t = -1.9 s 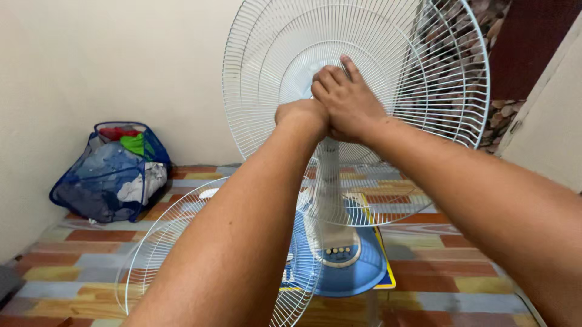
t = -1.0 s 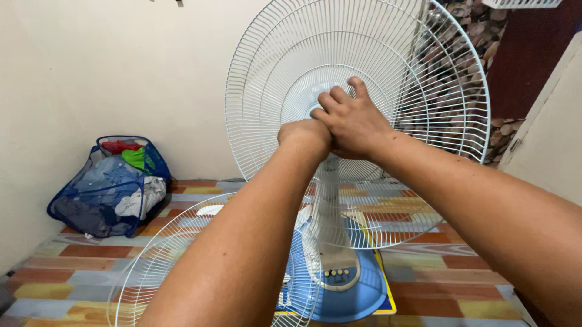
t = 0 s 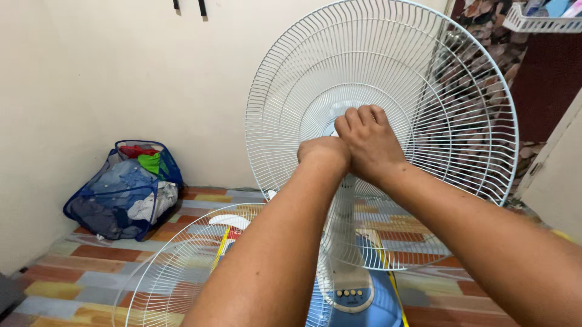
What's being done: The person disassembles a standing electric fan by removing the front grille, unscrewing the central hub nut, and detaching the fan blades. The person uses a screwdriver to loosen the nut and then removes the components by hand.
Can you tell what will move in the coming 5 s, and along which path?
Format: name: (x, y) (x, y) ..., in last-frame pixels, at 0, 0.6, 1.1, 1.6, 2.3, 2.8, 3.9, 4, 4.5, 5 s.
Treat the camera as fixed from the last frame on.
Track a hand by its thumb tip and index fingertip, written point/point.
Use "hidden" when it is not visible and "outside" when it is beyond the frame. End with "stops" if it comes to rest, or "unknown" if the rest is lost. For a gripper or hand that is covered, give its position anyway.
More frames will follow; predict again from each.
right hand: (343, 146)/(346, 129) (343, 145)/(343, 128) (346, 156)/(340, 135) (353, 160)/(329, 134) (352, 160)/(335, 135) (345, 148)/(341, 131) (345, 152)/(340, 128) (347, 153)/(340, 128) (348, 153)/(341, 128) (351, 159)/(336, 131)

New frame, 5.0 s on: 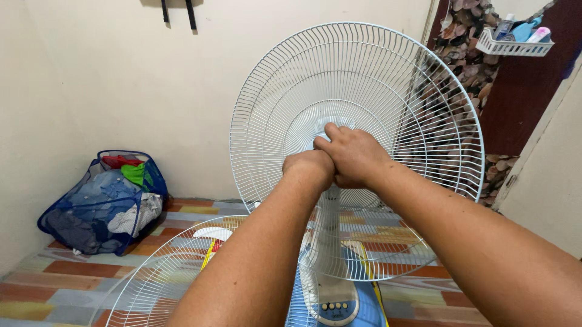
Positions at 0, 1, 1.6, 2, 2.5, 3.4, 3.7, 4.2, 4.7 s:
left hand: (322, 180)/(323, 175) (322, 179)/(323, 176) (322, 180)/(323, 175) (319, 182)/(321, 179) (319, 179)/(320, 176) (324, 162)/(316, 177) stops
right hand: (335, 173)/(320, 146) (328, 164)/(327, 144) (331, 170)/(323, 148) (332, 165)/(325, 143) (329, 159)/(326, 143) (335, 173)/(318, 146) (329, 165)/(328, 145) (340, 169)/(317, 152) (334, 171)/(321, 147)

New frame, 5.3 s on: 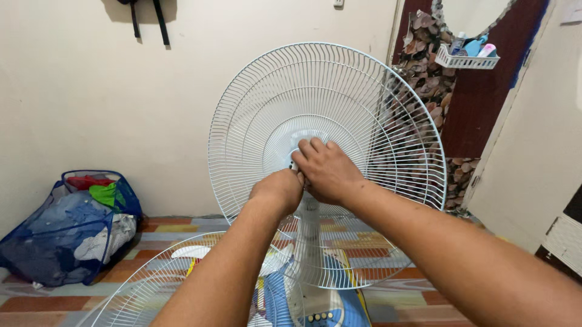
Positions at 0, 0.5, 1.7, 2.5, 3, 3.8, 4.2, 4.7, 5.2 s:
white scalloped plastic ring nut: hidden hidden hidden (293, 141) (276, 141) (289, 136) (280, 138) (286, 141) (287, 145)
left hand: (297, 182)/(295, 186) (297, 179)/(290, 189) (288, 190)/(293, 189) (291, 144)/(282, 124) (269, 144)/(280, 143) (281, 139)/(296, 149) (275, 142)/(292, 152) (283, 142)/(295, 156) (283, 146)/(298, 159)
right hand: (305, 179)/(295, 159) (299, 175)/(302, 159) (304, 182)/(294, 164) (304, 185)/(308, 156) (308, 185)/(303, 155) (299, 180)/(301, 159) (293, 184)/(302, 164) (306, 178)/(309, 169) (301, 178)/(299, 148)

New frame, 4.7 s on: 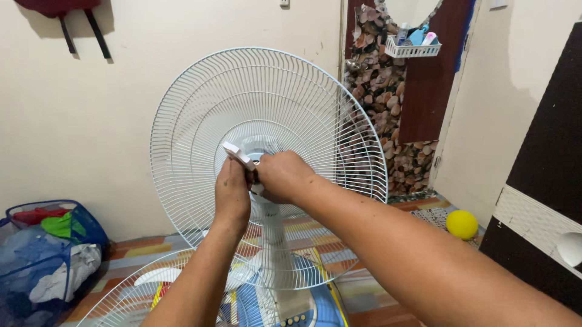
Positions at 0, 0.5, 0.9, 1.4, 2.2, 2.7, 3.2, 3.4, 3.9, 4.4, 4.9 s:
white scalloped plastic ring nut: (238, 155) (240, 159) (238, 159) (241, 159) (239, 157) (243, 156) (240, 155) (238, 156) (246, 157) (256, 159) (240, 158)
left hand: (235, 156)/(251, 169) (236, 160)/(254, 171) (232, 160)/(251, 169) (237, 162)/(255, 168) (234, 159)/(253, 169) (239, 161)/(255, 171) (238, 163)/(254, 171) (233, 159)/(254, 168) (241, 161)/(258, 168) (250, 163)/(258, 173) (236, 158)/(253, 169)
right hand: (267, 188)/(269, 179) (261, 190)/(256, 159) (263, 194)/(262, 172) (261, 192)/(255, 173) (274, 186)/(270, 180) (258, 191)/(261, 171) (267, 193)/(253, 162) (266, 194)/(255, 163) (271, 192)/(272, 175) (262, 184)/(269, 178) (272, 194)/(261, 170)

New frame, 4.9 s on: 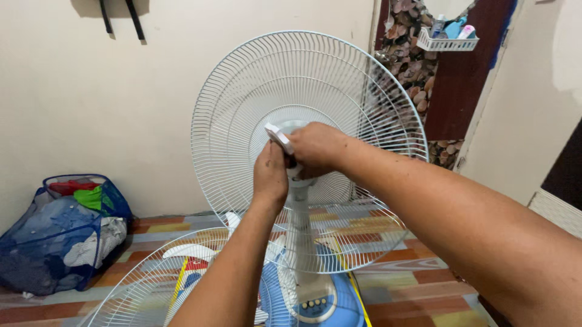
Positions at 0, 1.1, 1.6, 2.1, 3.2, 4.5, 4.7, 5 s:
white scalloped plastic ring nut: (279, 138) (282, 136) (279, 137) (279, 136) (290, 135) (296, 142) stops
left hand: (276, 137)/(290, 149) (278, 140)/(291, 153) (275, 138)/(293, 145) (276, 139)/(293, 150) (286, 139)/(295, 144) (286, 142)/(290, 142) (287, 145)/(288, 145) (289, 150)/(287, 150)
right hand: (305, 176)/(295, 151) (291, 168)/(300, 164) (305, 171)/(307, 163) (291, 167)/(287, 152) (299, 171)/(295, 157) (291, 155)/(292, 156) (292, 166)/(288, 164) (301, 161)/(296, 147)

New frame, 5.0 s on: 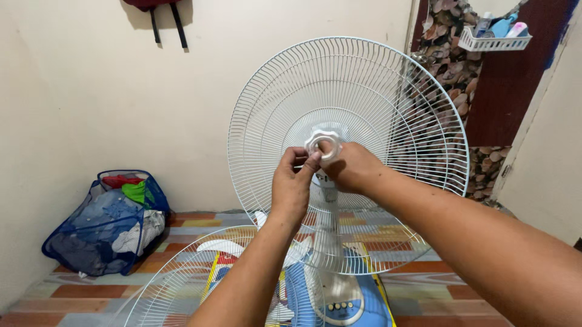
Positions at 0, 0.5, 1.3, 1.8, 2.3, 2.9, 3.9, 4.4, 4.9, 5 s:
white scalloped plastic ring nut: (324, 146) (319, 144) (315, 146) (307, 151) (306, 150) (306, 151) (308, 152) (273, 156) stops
left hand: (317, 155)/(314, 156) (310, 149)/(314, 150) (305, 152)/(309, 153) (304, 157)/(306, 159) (304, 156)/(307, 158) (304, 157)/(306, 157) (306, 154)/(310, 156) (275, 164)/(278, 162) (283, 164)/(277, 166) (279, 162)/(272, 165)
right hand: (328, 167)/(324, 153) (322, 172)/(322, 165) (319, 174)/(318, 164) (313, 179)/(322, 159) (329, 178)/(327, 169) (313, 180)/(316, 161) (330, 180)/(330, 163) (336, 172)/(322, 150) (326, 178)/(323, 155) (325, 179)/(328, 153)

